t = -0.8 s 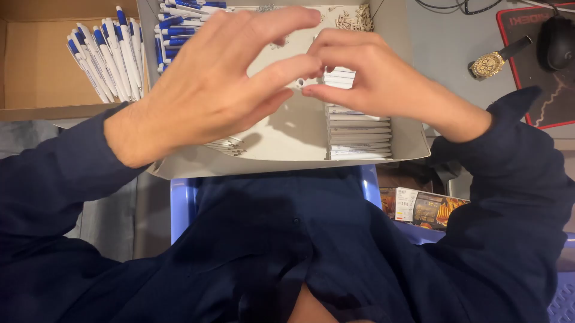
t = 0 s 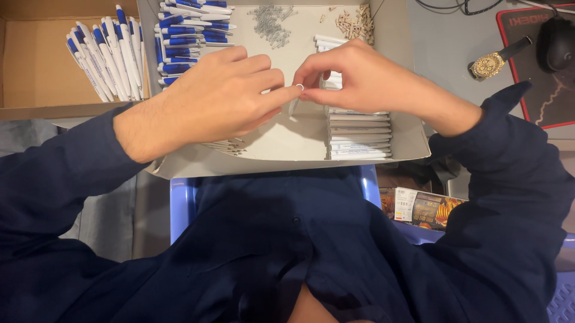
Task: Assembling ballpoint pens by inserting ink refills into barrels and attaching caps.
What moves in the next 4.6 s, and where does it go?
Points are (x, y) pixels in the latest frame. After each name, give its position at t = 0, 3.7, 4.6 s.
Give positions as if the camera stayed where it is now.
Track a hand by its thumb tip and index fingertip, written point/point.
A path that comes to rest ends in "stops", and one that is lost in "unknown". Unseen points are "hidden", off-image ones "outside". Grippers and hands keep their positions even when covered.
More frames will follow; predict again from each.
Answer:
left hand: (279, 97)/(286, 88) (291, 81)/(285, 87) (294, 90)/(288, 72)

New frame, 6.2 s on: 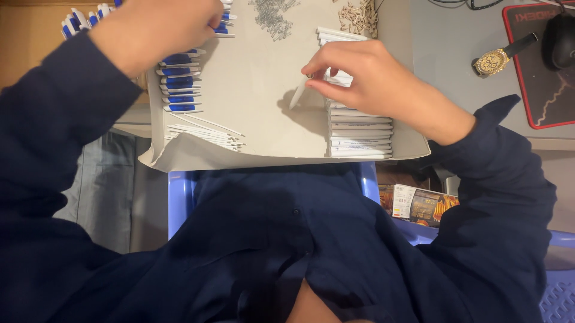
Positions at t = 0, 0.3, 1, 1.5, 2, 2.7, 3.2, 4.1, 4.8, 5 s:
white pen barrel: (299, 92) (300, 94) (320, 64) (328, 76) (333, 83) (329, 84) (305, 87) stops
blue and white pen cap with clip: hidden hidden (264, 46) (275, 66) (288, 81) (279, 82) (240, 89) (257, 95) (259, 91) (260, 91)
small beige click mechanism piece: (310, 76) (310, 82) (313, 48) (295, 67) hidden hidden hidden hidden hidden hidden
left hand: (202, 28)/(205, 28) (197, 24)/(196, 31) (263, 50)/(259, 43) (272, 70)/(270, 64) (282, 86)/(284, 79) (293, 89)/(291, 86) (252, 94)/(250, 94) (266, 106)/(218, 94) (252, 104)/(239, 113) (248, 99)/(257, 102)
right hand: (308, 83)/(308, 75) (309, 88)/(303, 84) (319, 71)/(331, 80) (314, 78)/(313, 81) (310, 88)/(309, 89) (316, 89)/(314, 74) (352, 97)/(346, 71) (339, 95)/(336, 89) (344, 88)/(339, 95) (346, 87)/(339, 93)

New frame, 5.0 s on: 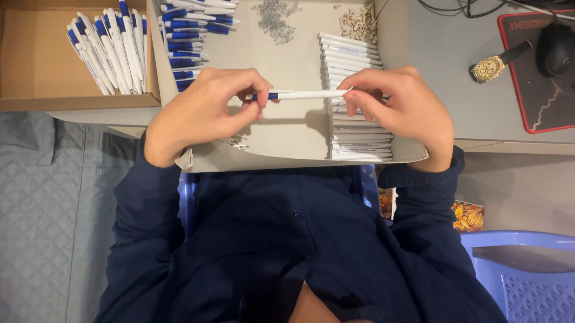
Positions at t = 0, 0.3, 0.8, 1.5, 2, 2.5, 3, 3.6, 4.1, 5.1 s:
left hand: (254, 104)/(264, 107) (268, 101)/(270, 88) (264, 97)/(279, 90) (269, 103)/(279, 96) (270, 108)/(281, 96) (271, 108)/(280, 96) (270, 106)/(278, 97) (266, 97)/(274, 104) (266, 100)/(277, 96) (270, 109)/(279, 97)
right hand: (350, 92)/(343, 98) (354, 88)/(347, 97) (354, 86)/(354, 112) (347, 100)/(348, 112) (347, 99)/(355, 120) (349, 99)/(357, 123) (354, 95)/(361, 129) (349, 100)/(348, 93) (347, 101)/(346, 95) (352, 94)/(349, 104)

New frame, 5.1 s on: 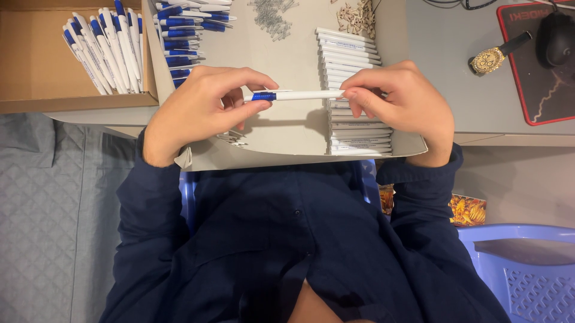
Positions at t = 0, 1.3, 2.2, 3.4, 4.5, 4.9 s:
left hand: (267, 106)/(276, 94) (268, 106)/(274, 101) (267, 113)/(274, 97) (263, 99)/(271, 97) (267, 106)/(269, 92) (261, 92)/(266, 94)
right hand: (350, 89)/(347, 99) (345, 97)/(339, 95) (347, 93)/(345, 107) (345, 95)/(345, 102) (353, 91)/(358, 120) (344, 97)/(345, 84)

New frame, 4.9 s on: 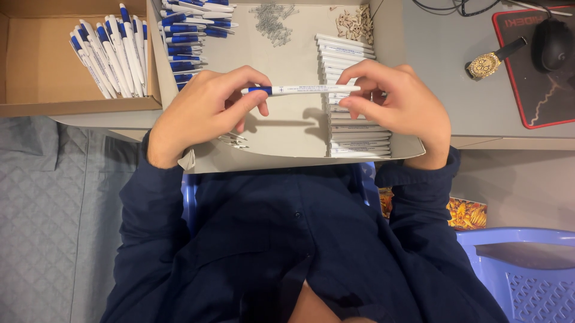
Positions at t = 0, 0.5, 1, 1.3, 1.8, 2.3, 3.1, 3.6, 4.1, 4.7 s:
white pen barrel: (314, 89) (314, 92) (313, 94) (312, 96) (311, 101) (312, 103) (158, 68) hidden hidden hidden
blue and white pen cap with clip: (259, 91) (261, 95) (261, 96) (260, 98) (260, 95) (262, 102) (120, 16) hidden hidden hidden
left hand: (262, 96)/(266, 97) (266, 104)/(271, 94) (268, 106)/(270, 93) (267, 106)/(267, 97) (265, 100)/(271, 102) (270, 109)/(269, 108) outside/(103, 38) (100, 13)/(83, 40) (195, 57)/(204, 59) (237, 151)/(235, 149)
right hand: (343, 100)/(344, 88) (347, 94)/(346, 102) (343, 95)/(345, 109) (348, 94)/(344, 112) (341, 105)/(340, 103) (340, 109)/(340, 108) (351, 102)/(341, 107) (348, 107)/(342, 110) (352, 115)/(344, 121) (349, 114)/(348, 116)

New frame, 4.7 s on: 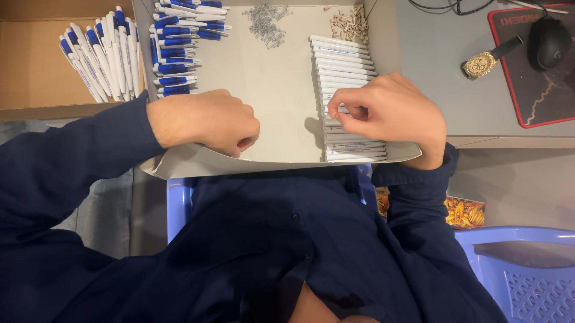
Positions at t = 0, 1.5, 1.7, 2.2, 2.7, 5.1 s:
left hand: (232, 152)/(230, 150) (282, 32)/(280, 27) (268, 36)/(272, 22) (273, 45)/(273, 34) (270, 42)/(274, 37) (271, 37)/(287, 20)
right hand: (344, 113)/(343, 115) (338, 105)/(357, 120) (338, 105)/(352, 119) (337, 107)/(350, 120) (336, 107)/(350, 119) (338, 104)/(359, 118)

